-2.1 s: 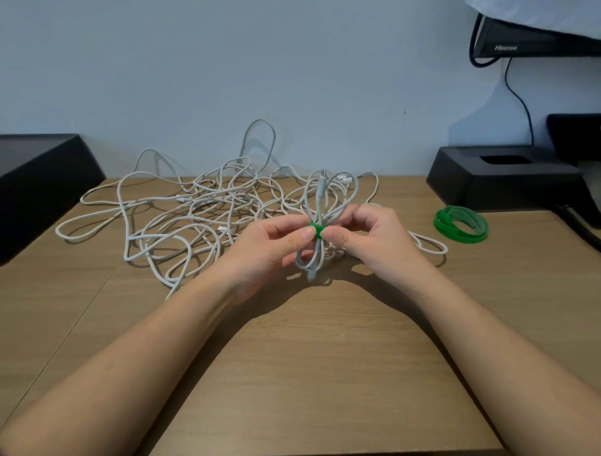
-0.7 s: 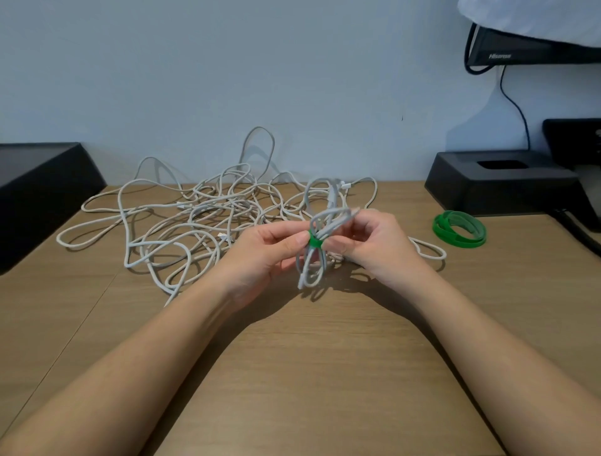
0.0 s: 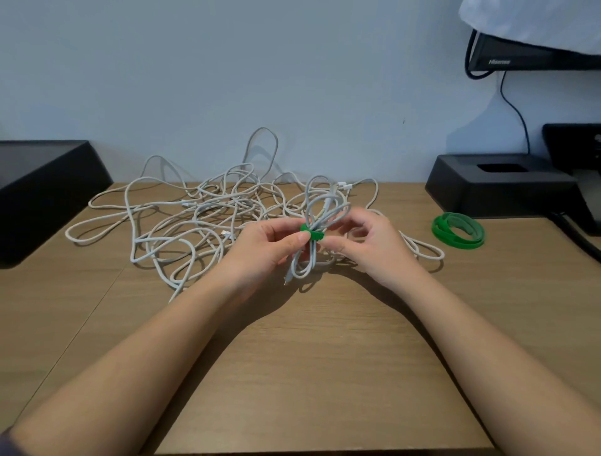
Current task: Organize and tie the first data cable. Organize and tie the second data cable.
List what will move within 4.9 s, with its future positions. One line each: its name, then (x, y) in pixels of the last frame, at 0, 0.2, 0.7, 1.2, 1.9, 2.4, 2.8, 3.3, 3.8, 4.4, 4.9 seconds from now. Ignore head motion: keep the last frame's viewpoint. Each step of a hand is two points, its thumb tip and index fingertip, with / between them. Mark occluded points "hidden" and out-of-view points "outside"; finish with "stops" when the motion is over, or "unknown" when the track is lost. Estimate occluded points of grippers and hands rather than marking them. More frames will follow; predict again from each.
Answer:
white cable bundle with green tie: (314, 233) (268, 195) (83, 199) (53, 200) (51, 234) (72, 214) stops
long white data cable: hidden hidden hidden hidden hidden hidden (344, 184) (356, 154) (357, 119) (342, 145) (358, 196)
tangled pile of white cables: (223, 217) (223, 217) (223, 217) (197, 204) (229, 201) (263, 212) (261, 199) (240, 204) (215, 205) stops
left hand: (304, 238)/(314, 226) (262, 201)/(268, 194) (90, 195)/(79, 191) (56, 203)/(48, 201) (113, 203)/(99, 201) (321, 222)/(307, 199) (266, 215)/(279, 202) (226, 216)/(250, 207) (319, 176)/(301, 164) (310, 208)/(314, 216) (334, 235)/(326, 249)
right hand: (319, 240)/(324, 226) (315, 241)/(319, 212) (177, 233)/(184, 197) (89, 238)/(93, 207) (177, 199)/(178, 185) (347, 196)/(342, 190) (341, 188)/(342, 194) (365, 157)/(362, 166) (376, 179)/(377, 188) (361, 185)/(338, 198) (354, 197)/(334, 206)

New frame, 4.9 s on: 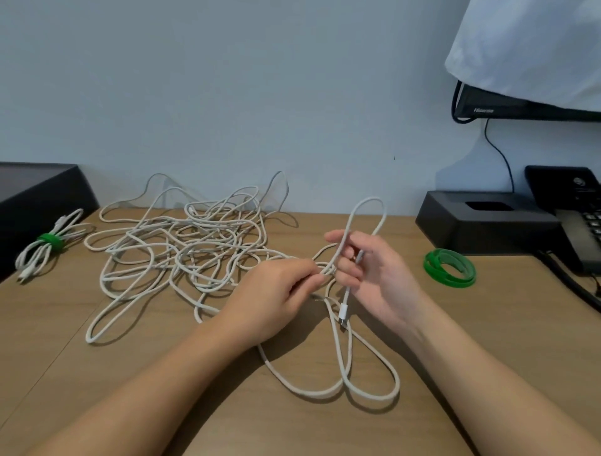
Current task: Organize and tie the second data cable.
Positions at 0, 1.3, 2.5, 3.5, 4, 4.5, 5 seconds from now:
long white data cable: (350, 235) (347, 279) (354, 284) (338, 266) (361, 248) (372, 242) (357, 258)
left hand: (325, 274)/(316, 288) (289, 269)/(289, 251) (291, 244)/(288, 248) (281, 230)/(283, 245) (299, 260)/(290, 276) (303, 291)/(300, 292) (272, 264)/(273, 259)
right hand: (345, 235)/(326, 244) (333, 258)/(328, 274) (322, 259)/(337, 281) (329, 256)/(326, 273) (356, 235)/(344, 253) (361, 231)/(355, 250) (353, 237)/(343, 252)

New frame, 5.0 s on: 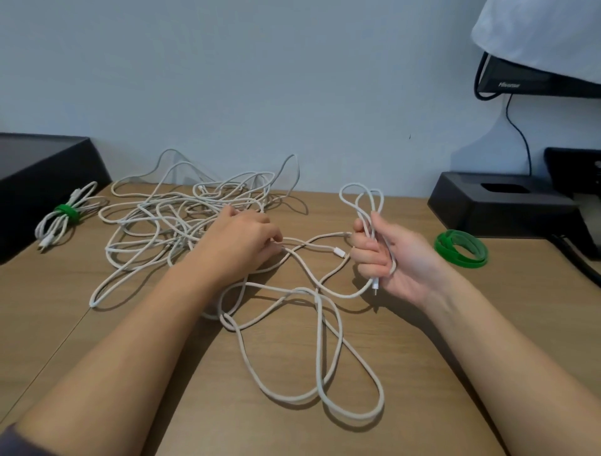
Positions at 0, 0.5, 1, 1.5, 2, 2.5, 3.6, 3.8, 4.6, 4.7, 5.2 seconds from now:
long white data cable: (371, 235) (362, 250) (358, 254) (354, 257) (386, 228) (391, 229) (402, 224) (394, 227) (372, 228) (389, 223) (375, 240)
left hand: (285, 240)/(285, 235) (285, 242)/(283, 237) (289, 217)/(286, 214) (294, 220)/(284, 224) (296, 246)/(287, 245) (233, 213)/(247, 203) (297, 238)/(297, 233) (297, 227)/(294, 235) (327, 260)/(313, 264) (311, 250)/(305, 252) (286, 216)/(287, 217)
right hand: (368, 214)/(358, 228) (352, 229)/(352, 247) (347, 233)/(344, 249) (333, 246)/(323, 260) (375, 209)/(365, 217) (382, 211)/(370, 215) (393, 207)/(383, 212) (383, 205)/(372, 222) (353, 220)/(345, 229) (374, 208)/(365, 217) (357, 221)/(367, 242)

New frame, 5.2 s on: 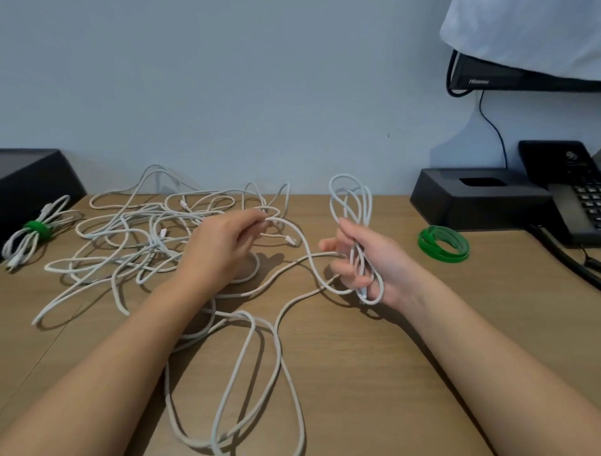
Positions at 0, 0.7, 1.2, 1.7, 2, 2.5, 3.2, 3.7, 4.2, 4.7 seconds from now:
long white data cable: (357, 241) (331, 264) (327, 272) (327, 271) (354, 242) (362, 237) (364, 240) (333, 265) (337, 251) (350, 238)
left hand: (266, 221)/(268, 223) (287, 226)/(295, 188) (284, 223)/(292, 214) (282, 222)/(295, 216) (269, 227)/(268, 241) (290, 236)/(292, 238) (298, 269)/(277, 272) (280, 231)/(279, 229) (269, 230)/(273, 219) (244, 231)/(247, 211)
right hand: (338, 222)/(348, 244) (296, 253)/(317, 276) (300, 257)/(306, 284) (299, 260)/(305, 278) (338, 217)/(337, 234) (336, 217)/(321, 222) (345, 209)/(349, 234) (304, 256)/(311, 271) (316, 230)/(317, 247) (336, 216)/(335, 234)

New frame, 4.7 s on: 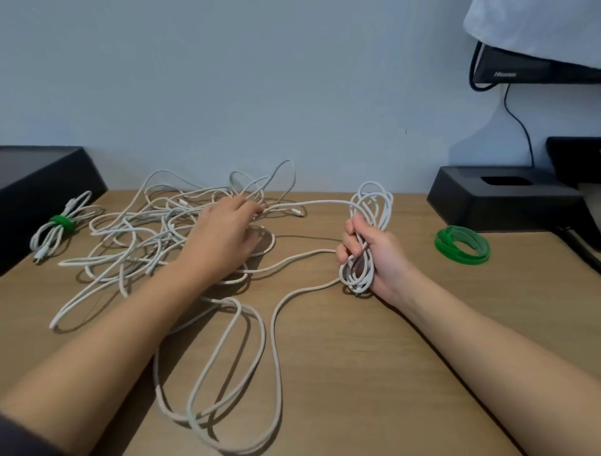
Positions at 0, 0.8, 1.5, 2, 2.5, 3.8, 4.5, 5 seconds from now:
long white data cable: (364, 238) (368, 243) (382, 227) (362, 234) (375, 236) (336, 269) (361, 242) (361, 241)
left hand: (257, 229)/(260, 208) (257, 217)/(249, 193) (273, 220)/(277, 224) (306, 252)/(306, 254) (291, 248)/(296, 248) (311, 227)/(293, 214) (267, 217)/(265, 230) (298, 231)/(291, 235)
right hand: (350, 215)/(349, 233) (352, 217)/(349, 238) (372, 200)/(372, 225) (335, 220)/(330, 221) (354, 207)/(357, 228) (298, 258)/(314, 278) (337, 222)/(327, 232) (339, 221)/(322, 224)

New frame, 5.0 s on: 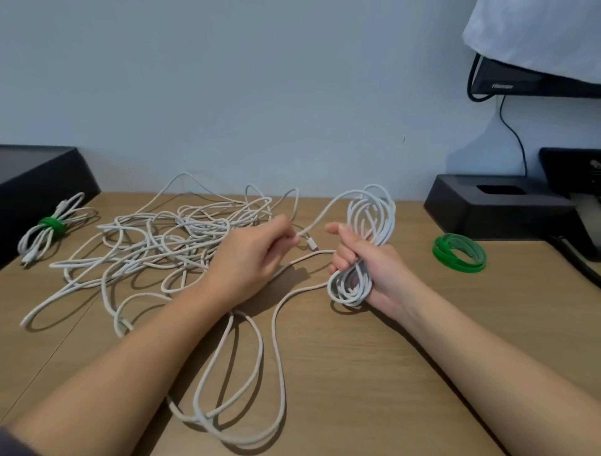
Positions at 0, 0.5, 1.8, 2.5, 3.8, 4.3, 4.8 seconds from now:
long white data cable: (362, 247) (376, 240) (347, 248) (373, 229) (366, 243) (370, 246) (382, 237)
tangled pile of white cables: (171, 243) (171, 243) (168, 243) (180, 222) (181, 237) stops
left hand: (298, 237)/(291, 241) (289, 257)/(294, 257) (228, 228)/(241, 207) (213, 196)/(217, 175) (287, 224)/(286, 231) (286, 210)/(288, 209) (287, 218)/(291, 226)
right hand: (340, 227)/(323, 230) (360, 209)/(360, 231) (311, 243)/(302, 245) (341, 224)/(348, 227) (331, 235)/(341, 244) (352, 210)/(351, 234) (373, 200)/(366, 221)

